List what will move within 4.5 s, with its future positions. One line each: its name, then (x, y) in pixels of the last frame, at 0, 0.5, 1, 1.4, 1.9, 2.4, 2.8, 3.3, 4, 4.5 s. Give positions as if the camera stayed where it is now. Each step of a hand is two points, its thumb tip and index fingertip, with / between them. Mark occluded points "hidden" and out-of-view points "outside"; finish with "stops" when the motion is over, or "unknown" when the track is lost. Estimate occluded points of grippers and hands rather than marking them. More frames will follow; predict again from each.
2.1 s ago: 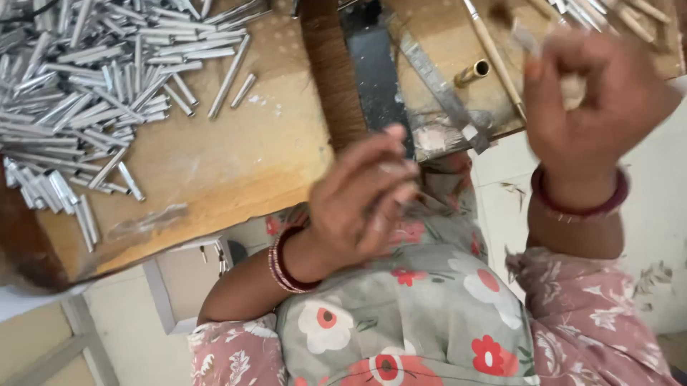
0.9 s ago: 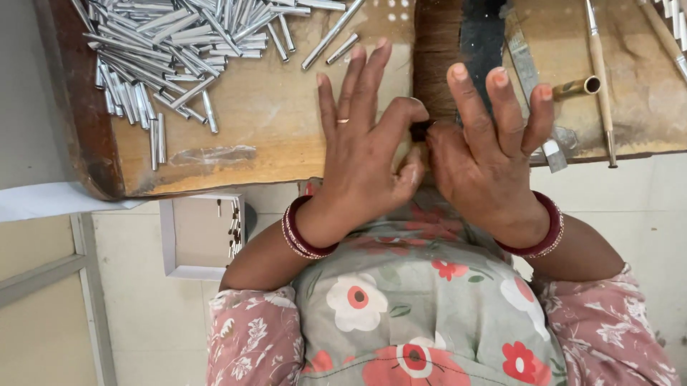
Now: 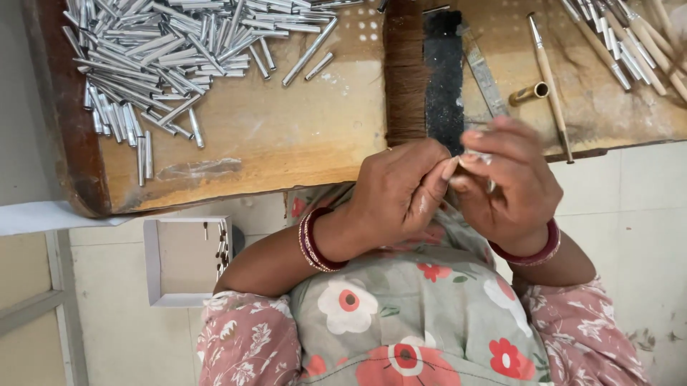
brass tube: (528, 94) (528, 94) (528, 94) (528, 94) (559, 111) (565, 113) (559, 105) (539, 88) stops
tuft of brown bristles: (457, 163) (561, 91) (555, 101) hidden hidden hidden hidden (539, 102) (522, 162) (496, 163)
left hand: (451, 166)/(446, 169) (488, 208)/(494, 148) (511, 111)/(580, 40) (514, 123)/outside (384, 121)/(368, 106) (362, 110)/(361, 107) (370, 111)/(351, 91) (424, 146)/(412, 128) (508, 158)/(501, 159) (473, 161)/(469, 165)
right hand: (454, 163)/(469, 165) (581, 85)/(578, 92) (558, 101)/(565, 101) (543, 129)/(636, 64) (523, 102)/(544, 95) (516, 103)/(541, 96) (505, 105)/(533, 98) (536, 96)/(546, 103) (534, 179)/(524, 145) (476, 192)/(517, 125)

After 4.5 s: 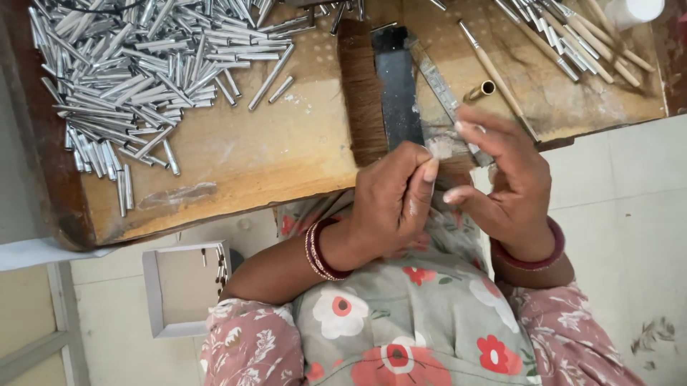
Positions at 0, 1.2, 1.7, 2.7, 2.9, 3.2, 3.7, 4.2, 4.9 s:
tuft of brown bristles: (451, 164) hidden (457, 171) (450, 180) (447, 180) hidden hidden hidden hidden
silver metal ferrule: hidden hidden (439, 171) (426, 180) (426, 180) (428, 185) (539, 154) (556, 120) (477, 175)
left hand: (430, 164)/(428, 168) (242, 55)/(248, 34) (424, 178)/(429, 158) (413, 181)/(418, 172) (416, 182)/(418, 172) (425, 192)/(423, 179) (417, 235)/(532, 235) (344, 261)/(400, 195) (456, 191)/(452, 164)
right hand: (438, 192)/(466, 128) (507, 144)/(511, 138) (474, 166)/(468, 165) (467, 221)/(474, 156) (453, 220)/(469, 165) (446, 250)/(452, 167) (573, 151)/(568, 143) (576, 131)/(546, 123) (492, 186)/(505, 179)

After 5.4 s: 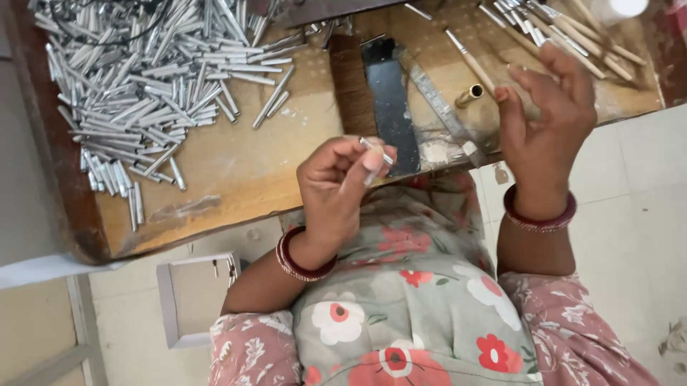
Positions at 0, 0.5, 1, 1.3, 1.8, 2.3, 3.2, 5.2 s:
metal-tipped wooden stick: (483, 78) (448, 179) (462, 145) (505, 70) stops
tuft of brown bristles: hidden hidden (345, 147) (399, 180) hidden hidden (487, 161) hidden
silver metal ferrule: (377, 151) (352, 142) (366, 150) (413, 180) (422, 202) (419, 205) (497, 178) hidden
left hand: (378, 159)/(379, 151) (346, 145)/(351, 144) (367, 157)/(364, 153) (414, 185)/(398, 175) (403, 193)/(407, 187) (394, 187)/(399, 190) (453, 237)/(446, 209) (284, 97)/(287, 84)
right hand: (508, 94)/(514, 80) (457, 174)/(466, 169) (478, 144)/(485, 145) (431, 200)/(439, 165) (424, 210)/(432, 193) (424, 218)/(438, 202) (498, 185)/(506, 179) (550, 124)/(568, 92)

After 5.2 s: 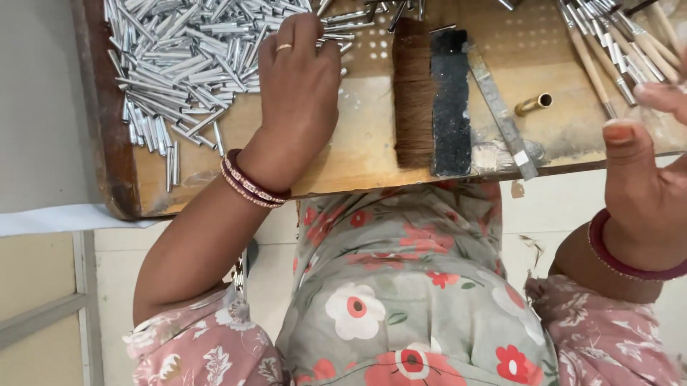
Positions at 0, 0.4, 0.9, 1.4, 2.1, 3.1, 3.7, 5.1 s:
metal-tipped wooden stick: (586, 59) (586, 59) (546, 122) (503, 191) (561, 104) (566, 87) stops
tuft of brown bristles: hidden hidden hidden hidden (420, 157) hidden (504, 204) hidden
silver metal ferrule: hidden (456, 178) (428, 164) (398, 132) (441, 165) (466, 208) (503, 220) hidden
left hand: (325, 73)/(330, 59) (415, 180)/(446, 161) (431, 173)/(430, 159) (392, 134)/(395, 122) (435, 168)/(436, 154) (440, 189)/(446, 190) (479, 227)/(482, 208) (398, 130)/(389, 100)
right hand: (607, 137)/(633, 106) (466, 192)/(487, 165) (571, 100)/(582, 95) (507, 188)/(520, 184) (572, 133)/(580, 122) (465, 218)/(479, 206) (498, 224)/(520, 214) (641, 46)/(652, 46)

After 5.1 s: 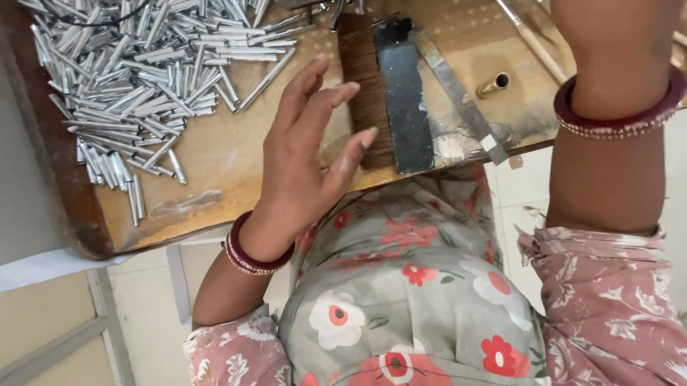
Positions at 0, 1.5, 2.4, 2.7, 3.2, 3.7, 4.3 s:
tuft of brown bristles: hidden (367, 145) (398, 164) (409, 171) (440, 173) hidden hidden
left hand: (360, 122)/(346, 91) (367, 159)/(360, 136) (405, 173)/(403, 173) (391, 182)/(391, 184) (435, 184)/(429, 190) (491, 125)/(525, 19) (460, 100)/(519, 4)
right hand: outside (382, 140)/(394, 140) (411, 176)/(425, 157) (452, 161)/(462, 158) (443, 178)/(452, 171) (518, 63)/(523, 75) (474, 137)/(523, 48)

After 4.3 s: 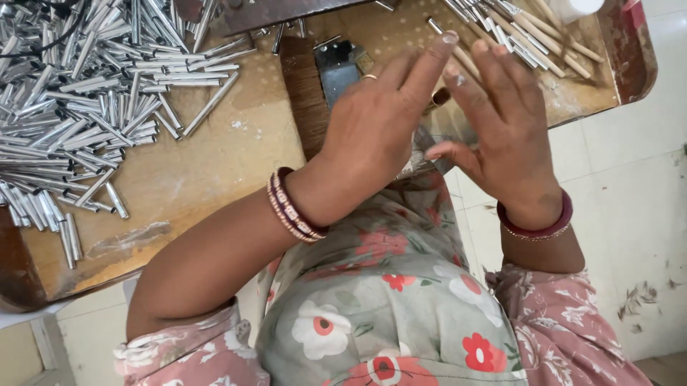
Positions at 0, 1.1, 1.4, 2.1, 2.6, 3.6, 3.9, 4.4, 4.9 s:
brass tube: (438, 99) (458, 91) (453, 87) (431, 91) stops
tuft of brown bristles: hidden hidden hidden (444, 77) (446, 151) hidden hidden (423, 169) (419, 185)
left hand: (410, 117)/(446, 31) (291, 161)/(277, 152) (291, 157)/(276, 148) (300, 162)/(285, 157) (420, 159)/(415, 142) (214, 70)/(218, 43) (209, 73)/(206, 59) (370, 182)/(378, 162) (367, 189)/(382, 173)
right hand: (425, 150)/(455, 69) (423, 102)/(445, 97) (420, 93)/(444, 90) (441, 66)/(450, 73) (482, 154)/(472, 144) (494, 156)/(499, 136) (485, 147)/(494, 130) (448, 162)/(443, 149) (431, 180)/(432, 176)

